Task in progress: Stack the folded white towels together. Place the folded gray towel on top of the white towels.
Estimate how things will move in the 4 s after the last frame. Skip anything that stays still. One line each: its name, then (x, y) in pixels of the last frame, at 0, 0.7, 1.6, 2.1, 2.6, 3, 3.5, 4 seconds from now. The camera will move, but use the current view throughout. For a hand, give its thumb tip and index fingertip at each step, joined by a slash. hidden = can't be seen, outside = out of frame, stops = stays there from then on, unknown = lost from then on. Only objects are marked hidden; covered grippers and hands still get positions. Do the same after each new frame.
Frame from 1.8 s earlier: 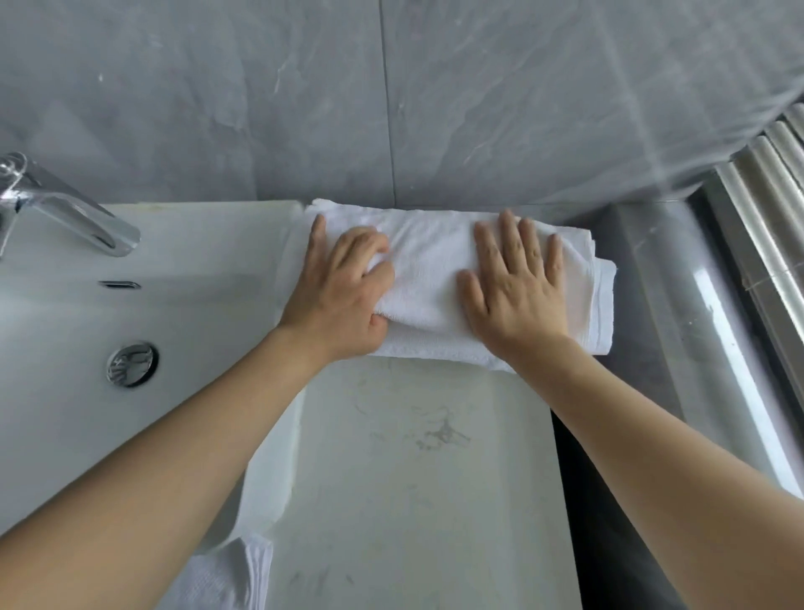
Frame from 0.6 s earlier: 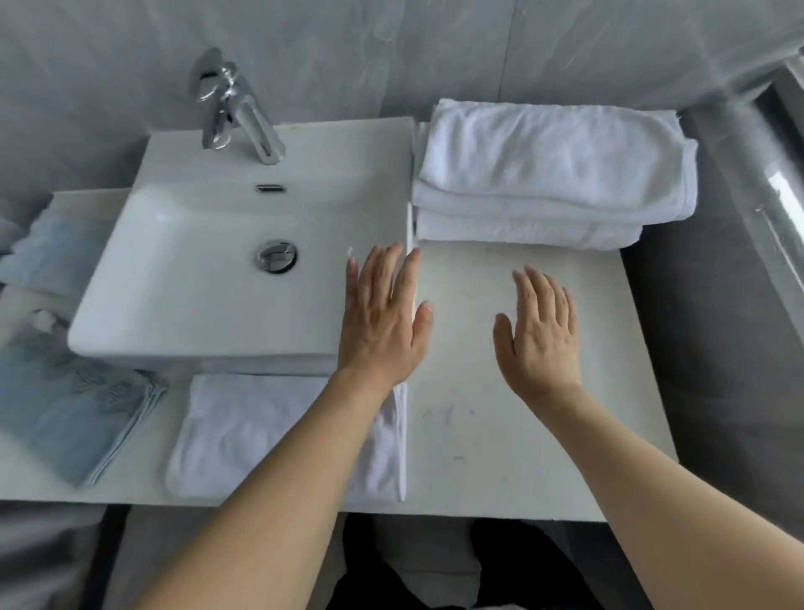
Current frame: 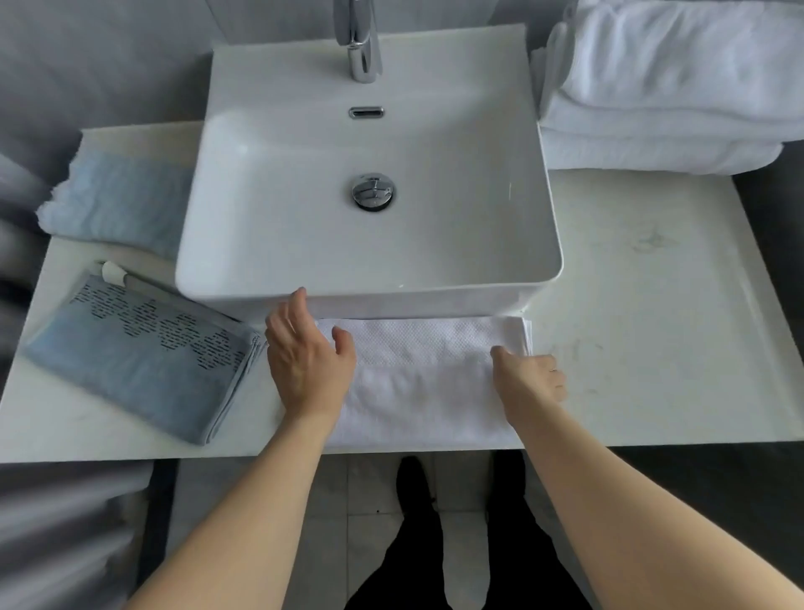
folded white towel: (408, 382) (517, 380) (701, 39) (653, 57) stops
left hand: (333, 337)/(299, 295) (447, 351)/(428, 357) outside outside outside (621, 172)/(600, 135) (399, 283)/(379, 247) (179, 299)/(158, 270)
right hand: (505, 356)/(538, 369) (623, 342)/(625, 353) outside outside outside (711, 167)/(721, 127) (483, 279)/(484, 238) (243, 302)/(243, 269)

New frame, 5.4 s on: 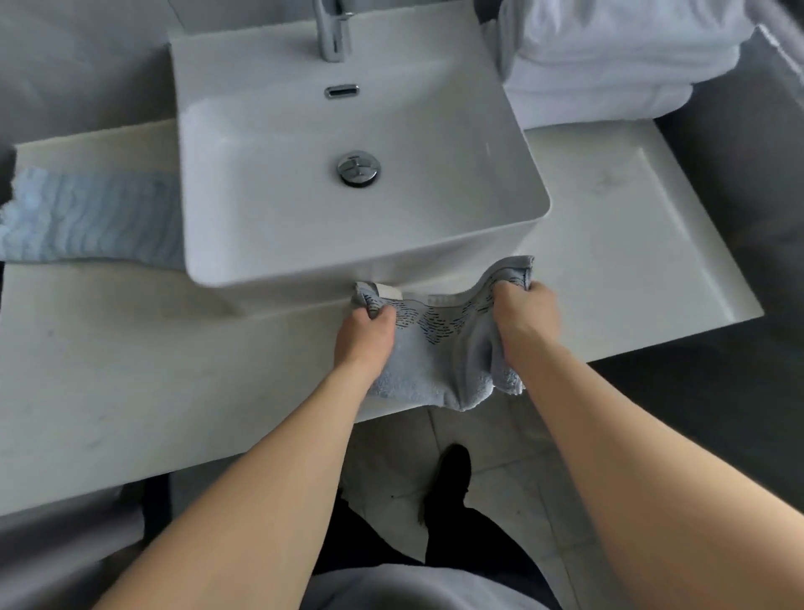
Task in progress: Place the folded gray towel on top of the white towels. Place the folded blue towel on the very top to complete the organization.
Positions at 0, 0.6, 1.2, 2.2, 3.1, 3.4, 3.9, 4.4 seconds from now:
gray patterned towel: (442, 342) (586, 262) (654, 179) (630, 6) (618, 14) stops
left hand: (388, 310)/(384, 333) (578, 187)/(572, 208) (670, 93)/(651, 121) outside outside outside (510, 143)/(482, 118) (332, 212)/(307, 180)
right hand: (505, 292)/(499, 293) (663, 210)/(661, 213) (731, 147)/(729, 145) outside outside outside (597, 140)/(601, 111) (424, 201)/(428, 170)

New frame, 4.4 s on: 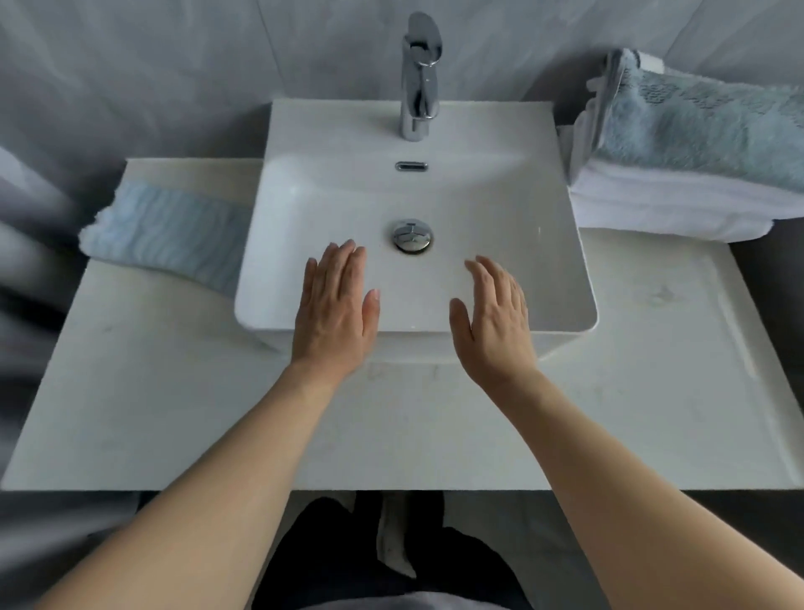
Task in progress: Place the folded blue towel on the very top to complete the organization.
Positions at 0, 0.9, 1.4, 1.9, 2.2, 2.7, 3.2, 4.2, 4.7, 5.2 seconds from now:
blue striped towel: (170, 235) (203, 235) (199, 241) (184, 236) (141, 244) (317, 264) (530, 287) outside (750, 96) (745, 94)
left hand: (370, 290)/(354, 253) (131, 228)/(101, 217) (130, 235)/(114, 227) (128, 241)/(118, 238) (89, 251)/(80, 254) (236, 273)/(220, 243) (439, 285)/(443, 247) (693, 67)/(678, 48) (623, 99)/(586, 107) (654, 96)/(582, 137)
right hand: (459, 299)/(470, 267) (226, 240)/(271, 247) (240, 246)/(265, 249) (226, 243)/(242, 245) (171, 232)/(182, 221) (408, 283)/(426, 275) (634, 313)/(646, 310) outside outside (782, 93)/(772, 124)

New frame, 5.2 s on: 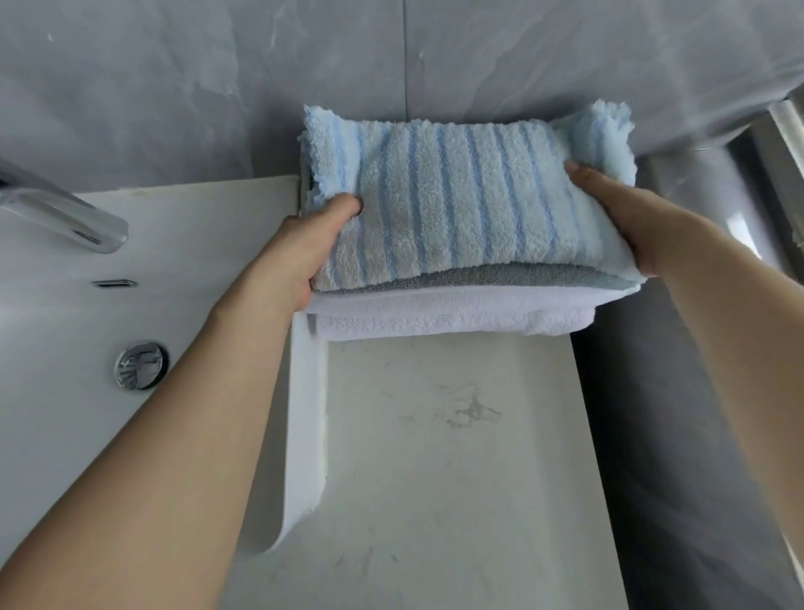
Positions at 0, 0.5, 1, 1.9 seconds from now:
blue striped towel: (465, 201) (473, 197) (489, 207) (489, 207)
left hand: (369, 192)/(340, 222) (381, 202)/(372, 218) (436, 215)/(419, 162) (429, 315)/(459, 229)
right hand: (562, 168)/(573, 200) (556, 165)/(641, 146) (546, 208)/(554, 166) (519, 316)/(513, 253)

